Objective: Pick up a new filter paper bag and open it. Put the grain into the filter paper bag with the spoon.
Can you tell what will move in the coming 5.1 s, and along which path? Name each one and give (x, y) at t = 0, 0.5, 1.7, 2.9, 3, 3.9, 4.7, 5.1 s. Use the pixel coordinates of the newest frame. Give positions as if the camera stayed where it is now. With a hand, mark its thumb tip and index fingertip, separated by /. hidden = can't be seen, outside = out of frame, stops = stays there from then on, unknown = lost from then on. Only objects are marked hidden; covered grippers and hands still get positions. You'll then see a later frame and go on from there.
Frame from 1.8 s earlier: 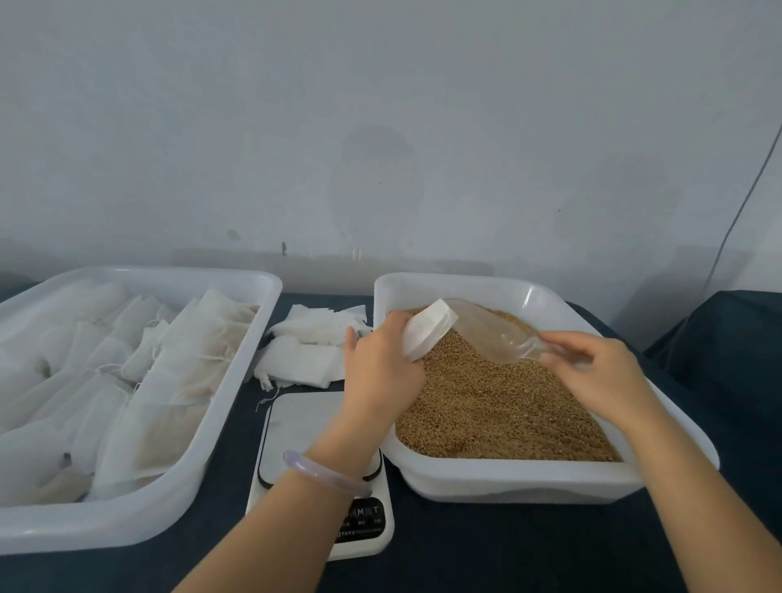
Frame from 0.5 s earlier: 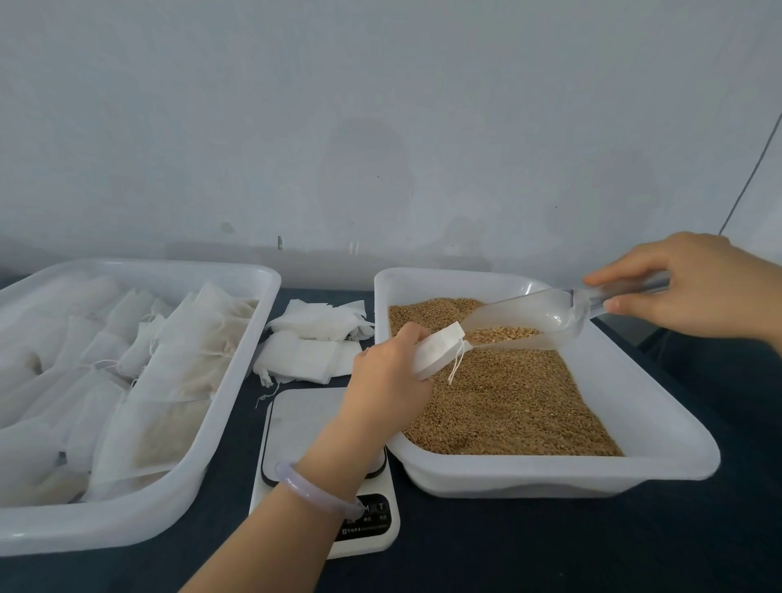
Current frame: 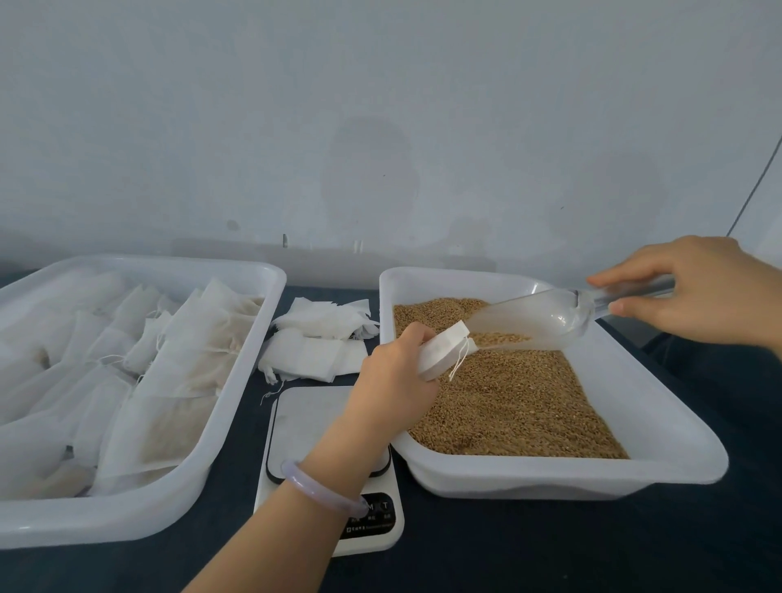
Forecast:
clear plastic scoop: (550, 318) (546, 314) (493, 401) (472, 418) stops
white filter paper bag: (445, 351) (443, 351) (409, 339) (307, 408) (312, 406) (318, 418) (316, 407) (316, 406)
left hand: (430, 371)/(437, 339) (431, 372)/(436, 339) (411, 314)/(427, 345) (300, 387)/(288, 394) (299, 391)/(287, 396) (316, 404)/(326, 390) (316, 391)/(328, 378) (314, 390)/(329, 378)
right hand: (601, 301)/(582, 284) (602, 305)/(578, 283) (527, 423)/(521, 399) (339, 382)/(352, 388) (342, 376)/(351, 386) (322, 406)/(327, 392) (331, 398)/(324, 373) (331, 397)/(324, 374)

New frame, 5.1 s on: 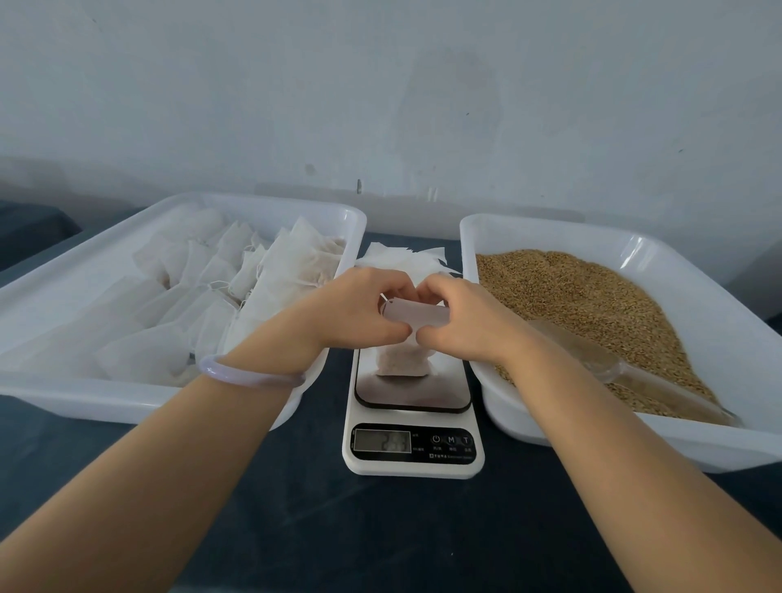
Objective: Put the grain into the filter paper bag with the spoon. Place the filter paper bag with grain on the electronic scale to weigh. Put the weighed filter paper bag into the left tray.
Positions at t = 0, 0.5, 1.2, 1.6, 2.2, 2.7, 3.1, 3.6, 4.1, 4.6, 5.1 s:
white filter paper bag: (408, 337) (407, 323) (187, 346) (180, 348) (170, 351) stops
white filter paper bag: hidden hidden hidden hidden hidden hidden hidden hidden (405, 267) (410, 307) (411, 313)
left hand: (401, 325)/(418, 314) (412, 330)/(412, 294) (183, 365)/(174, 348) (323, 270)/(335, 266) (384, 310)/(392, 315) (385, 318)/(392, 321) (387, 315)/(392, 323) (388, 320)/(393, 325) (397, 323)/(394, 276) (415, 296)/(398, 302) (420, 299)/(380, 307)
right hand: (417, 333)/(412, 310) (410, 310)/(405, 283) (400, 302)/(401, 283) (408, 301)/(400, 290) (394, 304)/(385, 301) (400, 320)/(393, 319) (407, 326)/(402, 326) (400, 316)/(401, 324) (408, 278)/(425, 250) (433, 286)/(441, 299) (429, 293)/(436, 256)

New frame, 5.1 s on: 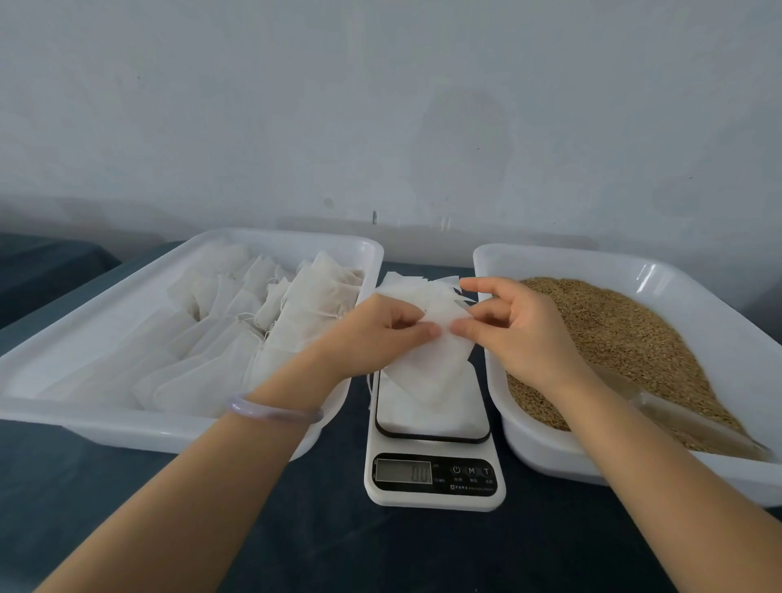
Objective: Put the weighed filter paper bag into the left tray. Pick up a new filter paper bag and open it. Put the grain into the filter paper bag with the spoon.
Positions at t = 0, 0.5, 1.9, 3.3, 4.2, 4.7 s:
clear plastic scoop: (635, 397) (635, 397) (635, 397) (605, 388) (555, 364) (563, 383)
white filter paper bag: (430, 345) (431, 321) (423, 346) (421, 367) stops
left hand: (439, 330)/(401, 339) (409, 314)/(414, 277) (450, 381)/(445, 318) (442, 395)/(450, 366) (449, 392)/(454, 348) (450, 390)/(454, 348)
right hand: (447, 325)/(453, 289) (445, 322)/(463, 278) (433, 358)/(444, 359) (660, 431)/(667, 417) (597, 410)/(587, 376) (618, 428)/(594, 402)

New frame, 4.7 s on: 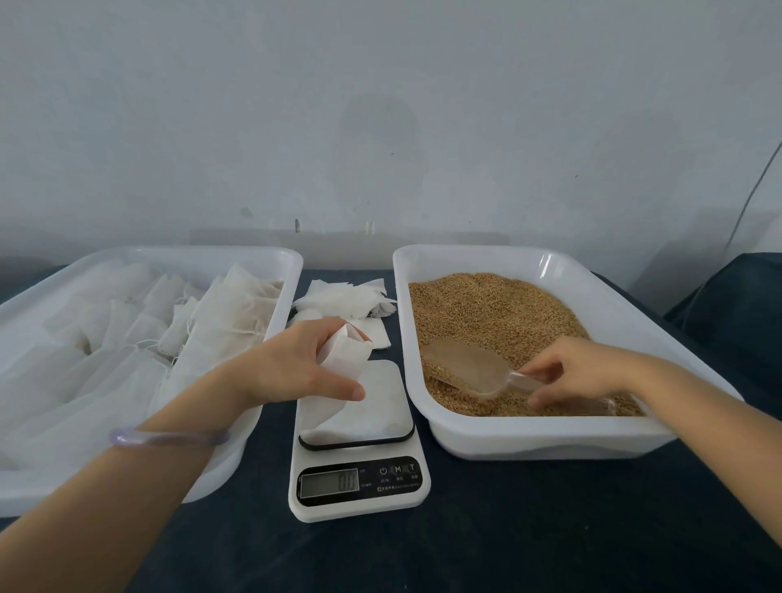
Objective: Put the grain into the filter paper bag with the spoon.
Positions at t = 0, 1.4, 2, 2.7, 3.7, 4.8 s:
clear plastic scoop: (480, 370) (560, 313) (538, 294) (539, 278) (539, 333) (562, 346)
white filter paper bag: (337, 369) (472, 335) (471, 338) (464, 330) stops
left hand: (366, 394)/(371, 351) (502, 366)/(480, 303) (497, 353)/(466, 328) (485, 340)/(454, 323) (481, 332)/(447, 324) (480, 334)/(447, 324)
right hand: (526, 405)/(506, 385) (629, 285)/(599, 274) (600, 251)/(574, 235) (608, 242)/(588, 226) (591, 322)/(574, 304) (600, 320)/(582, 309)

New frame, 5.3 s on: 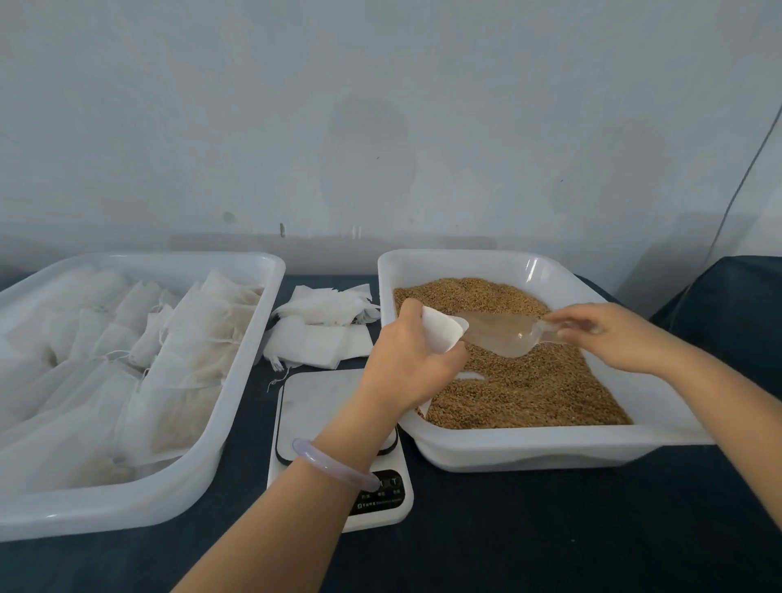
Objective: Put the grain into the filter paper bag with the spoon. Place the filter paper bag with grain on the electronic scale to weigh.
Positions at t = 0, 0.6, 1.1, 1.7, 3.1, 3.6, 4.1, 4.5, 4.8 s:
clear plastic scoop: (511, 334) (524, 298) (520, 302) (517, 295) (509, 382) stops
white filter paper bag: (440, 336) (444, 338) (449, 343) (448, 341) (412, 330) (325, 326) (336, 375) (337, 393) (336, 391)
left hand: (463, 342)/(430, 330) (464, 344)/(433, 326) (479, 351)/(437, 326) (478, 346)/(437, 325) (419, 287)/(443, 285) (327, 367)/(320, 344) (314, 387)/(296, 387) (333, 408)/(308, 393) (332, 403)/(311, 396)
right hand: (553, 333)/(537, 318) (594, 281)/(569, 263) (585, 268)/(559, 254) (585, 257)/(555, 240) (448, 343)/(433, 310) (334, 333)/(338, 334) (339, 390)/(365, 375) (342, 402)/(356, 387) (340, 393)/(358, 386)

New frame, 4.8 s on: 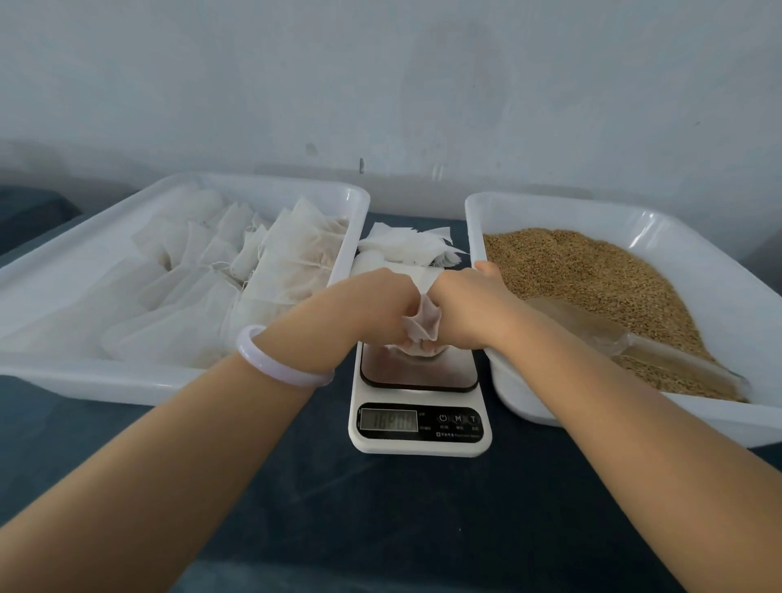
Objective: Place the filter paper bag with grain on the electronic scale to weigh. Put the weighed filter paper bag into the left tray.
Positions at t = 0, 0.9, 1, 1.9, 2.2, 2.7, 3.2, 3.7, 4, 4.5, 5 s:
clear plastic scoop: (605, 337) (605, 337) (605, 337) (605, 337) (605, 337) (605, 337) (595, 327) (639, 271) (621, 298) (613, 309) (620, 337)
white filter paper bag: (420, 325) (424, 310) (425, 310) (431, 301) (432, 295) (433, 270) (422, 275) (424, 276) (424, 277) (424, 271) (477, 237)
left hand: (414, 336)/(395, 326) (421, 313)/(434, 273) (421, 313)/(435, 273) (424, 287)/(432, 260) (442, 296)/(441, 246) (427, 327)/(453, 288) (421, 323)/(443, 285) (421, 324)/(445, 288) (421, 326)/(443, 289) (427, 328)/(444, 286) (470, 292)/(486, 259)
right hand: (422, 328)/(445, 322) (415, 324)/(418, 293) (415, 324)/(418, 291) (420, 292)/(433, 264) (427, 274)/(440, 267) (490, 232)/(485, 239) (623, 353)/(626, 340) (693, 295)/(678, 271) (641, 329)/(650, 314) (654, 326)/(642, 314) (668, 338)/(644, 314)

